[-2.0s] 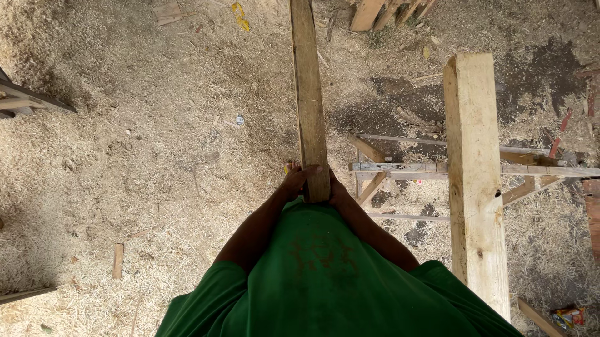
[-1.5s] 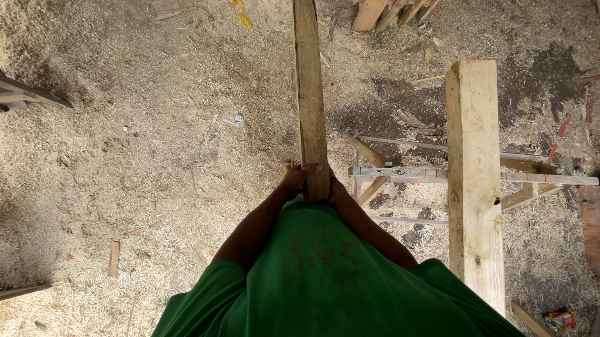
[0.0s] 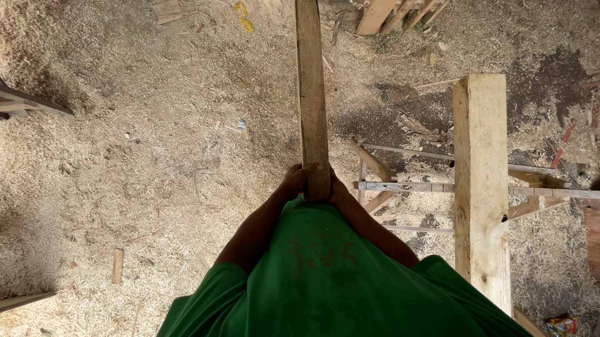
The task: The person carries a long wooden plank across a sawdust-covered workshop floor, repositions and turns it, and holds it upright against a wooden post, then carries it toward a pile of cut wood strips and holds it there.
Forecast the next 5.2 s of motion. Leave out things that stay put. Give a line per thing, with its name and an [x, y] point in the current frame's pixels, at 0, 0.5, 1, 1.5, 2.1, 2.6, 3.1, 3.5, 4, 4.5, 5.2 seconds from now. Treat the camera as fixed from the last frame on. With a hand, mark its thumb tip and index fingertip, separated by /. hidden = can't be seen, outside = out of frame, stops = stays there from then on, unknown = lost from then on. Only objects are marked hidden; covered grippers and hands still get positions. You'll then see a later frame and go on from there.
long wooden plank: [313, 101] [312, 94] [311, 85] [311, 78] [312, 69] [312, 69] [309, 78] [311, 73] [310, 65] [309, 61] [309, 54]
left hand: [319, 167]/[317, 167] [318, 159]/[315, 159] [318, 151]/[314, 152] [319, 143]/[312, 144] [320, 132]/[315, 135] [320, 130]/[314, 136] [320, 126]/[318, 131] [320, 126]/[319, 127] [320, 118]/[314, 118] [319, 112]/[315, 115] [318, 101]/[314, 107]
right hand: [327, 156]/[301, 163] [325, 149]/[301, 155] [326, 141]/[302, 146] [325, 132]/[301, 139] [325, 122]/[301, 129] [328, 126]/[306, 129] [324, 144]/[311, 140] [325, 140]/[308, 139] [325, 132]/[310, 129] [324, 127]/[310, 122] [324, 118]/[313, 112]

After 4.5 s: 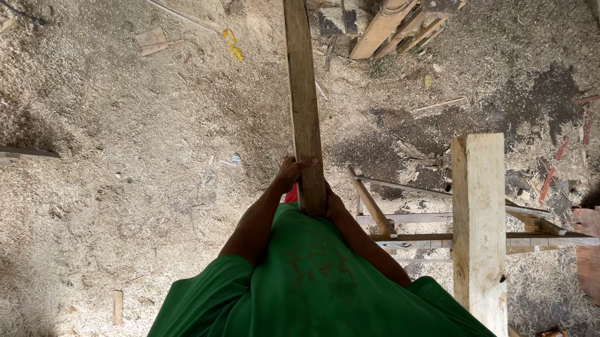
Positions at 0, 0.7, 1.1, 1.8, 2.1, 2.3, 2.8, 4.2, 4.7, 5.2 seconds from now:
long wooden plank: [304, 108] [303, 99] [303, 93] [303, 81] [303, 75] [302, 72] [302, 61] [303, 43] stops
left hand: [315, 161]/[311, 159] [314, 150]/[310, 150] [314, 143]/[305, 144] [315, 133]/[309, 134] [314, 128]/[308, 129] [314, 124]/[307, 126] [313, 114]/[308, 119] [315, 95]/[307, 100] [311, 96]/[309, 103] [311, 99]/[304, 103]
right hand: [321, 173]/[307, 168] [321, 164]/[309, 157] [320, 157]/[308, 150] [317, 145]/[301, 141] [318, 140]/[302, 136] [317, 135]/[299, 135] [317, 127]/[299, 127] [317, 108]/[298, 112] stops

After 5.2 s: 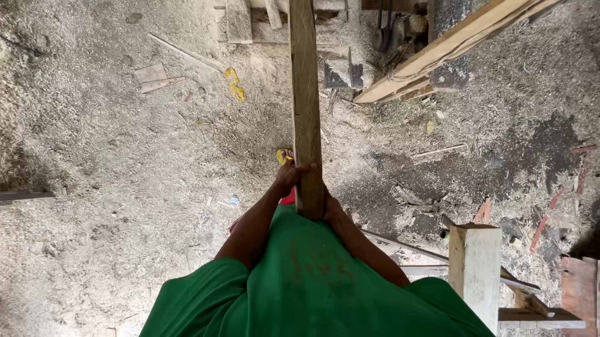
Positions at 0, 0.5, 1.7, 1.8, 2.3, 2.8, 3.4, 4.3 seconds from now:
long wooden plank: [307, 109] [305, 102] [304, 82] [304, 80] [303, 72] [304, 62] [303, 49] [302, 38]
left hand: [313, 164]/[306, 162] [312, 159]/[306, 154] [312, 136]/[303, 136] [312, 134]/[303, 134] [311, 125]/[302, 125] [310, 115]/[299, 116] [310, 101]/[300, 105] [309, 87]/[299, 96]
right hand: [316, 174]/[298, 174] [315, 166]/[296, 169] [315, 145]/[297, 148] [316, 144]/[298, 145] [315, 137]/[298, 136] [313, 125]/[294, 128] [312, 111]/[293, 115] [311, 101]/[293, 107]

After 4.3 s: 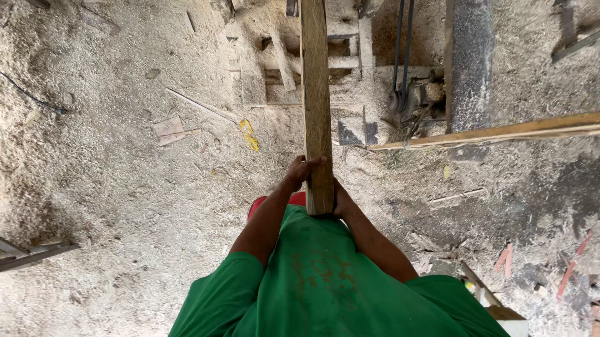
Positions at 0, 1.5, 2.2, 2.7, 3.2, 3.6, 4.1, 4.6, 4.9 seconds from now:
long wooden plank: [317, 108] [318, 100] [317, 90] [316, 77] [315, 82] [316, 101] [314, 94] [315, 89] [315, 86]
left hand: [324, 159]/[314, 159] [325, 151]/[319, 150] [324, 138]/[312, 138] [324, 125]/[314, 127] [321, 128]/[313, 129] [323, 151]/[314, 151] [324, 137]/[314, 141] [324, 131]/[309, 128] [324, 125]/[309, 123]
right hand: [326, 169]/[307, 174] [330, 174]/[316, 184] [329, 161]/[315, 171] [330, 150]/[316, 164] [329, 154]/[319, 172] [330, 175]/[322, 196] [318, 184]/[318, 179] [309, 200]/[320, 177] [308, 195]/[320, 173]

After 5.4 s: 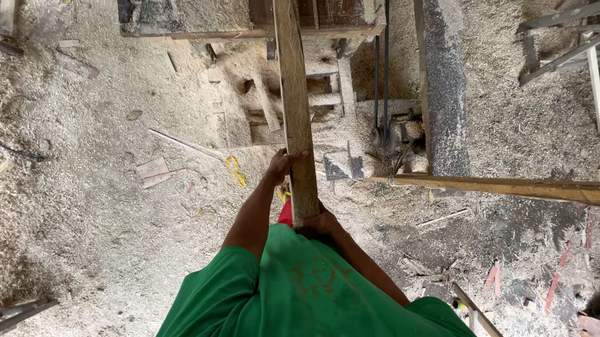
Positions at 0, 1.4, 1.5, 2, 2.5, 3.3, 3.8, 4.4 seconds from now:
long wooden plank: [296, 114] [298, 115] [298, 113] [298, 109] [298, 104] [299, 99] [297, 93] outside
left hand: [308, 151]/[294, 148] [308, 137]/[291, 135] [308, 136]/[291, 133] [307, 129]/[292, 127] [306, 121]/[292, 119] [305, 113]/[292, 115] [304, 107]/[296, 109] [285, 103]/[271, 112]
right hand: [296, 223]/[305, 199] [297, 209]/[307, 187] [297, 208]/[307, 185] [297, 202]/[308, 179] [295, 195]/[307, 172] [296, 186]/[309, 167] [295, 179]/[307, 162] [305, 161]/[331, 151]

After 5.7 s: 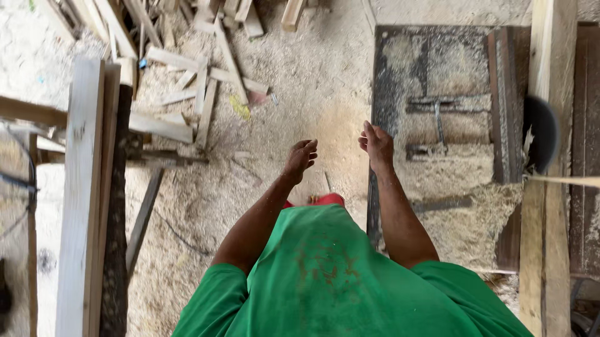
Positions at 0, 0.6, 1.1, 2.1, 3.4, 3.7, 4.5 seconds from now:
long wooden plank: [550, 164] [550, 164] [550, 164] [428, 101] [427, 68] stops
left hand: [316, 141]/[317, 143] [363, 37]/[364, 47] outside/[421, 6] outside outside outside outside
right hand: [366, 122]/[362, 129] [407, 45]/[400, 51] [481, 6]/[461, 11] [492, 10]/[461, 28] [506, 6]/[482, 24] outside/[485, 10] outside/[483, 10]

